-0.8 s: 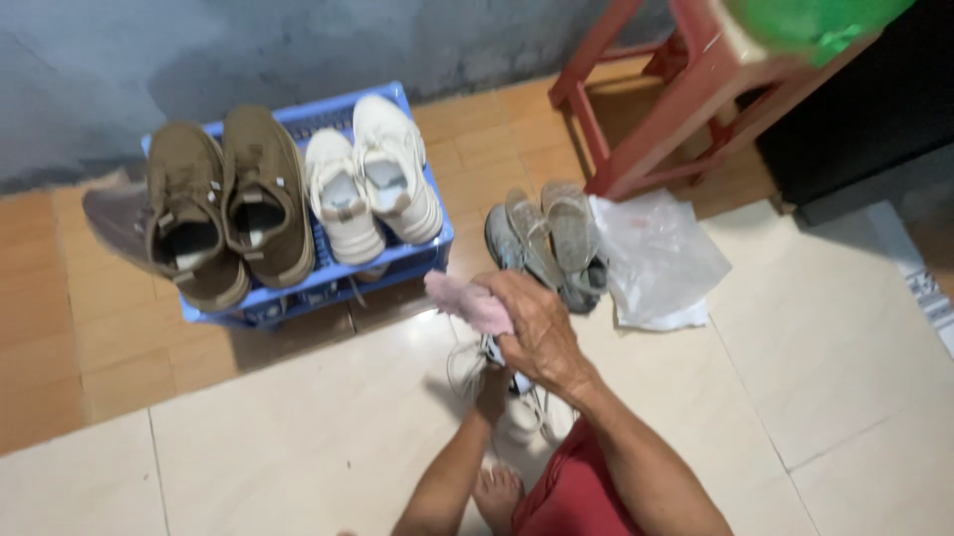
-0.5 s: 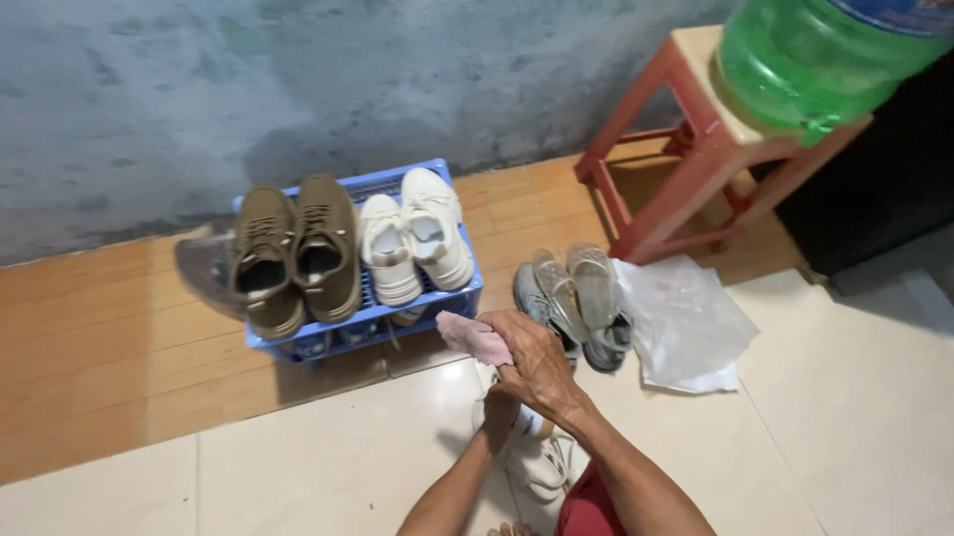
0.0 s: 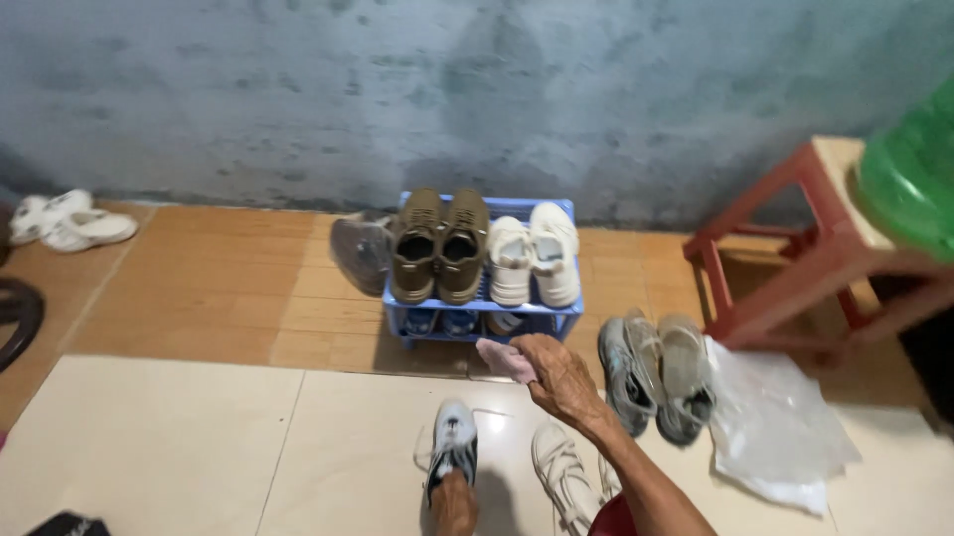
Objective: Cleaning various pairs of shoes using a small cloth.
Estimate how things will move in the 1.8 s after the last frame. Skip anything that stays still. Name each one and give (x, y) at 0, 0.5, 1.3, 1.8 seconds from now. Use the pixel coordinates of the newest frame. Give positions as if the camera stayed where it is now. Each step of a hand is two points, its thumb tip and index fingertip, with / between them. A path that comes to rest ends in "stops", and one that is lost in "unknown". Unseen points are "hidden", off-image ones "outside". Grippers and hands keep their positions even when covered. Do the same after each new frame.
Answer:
small pink cloth: (505, 359) (448, 380) (404, 437) (414, 399)
white and black sneaker: (453, 445) (451, 458) (430, 455) (425, 436)
left hand: (466, 477)/(457, 460) (496, 500)/(477, 478) (437, 460)/(426, 448) (391, 432)/(416, 428)
right hand: (531, 372)/(513, 345) (479, 386)/(455, 358) (429, 431)/(405, 421) (436, 417)/(421, 392)

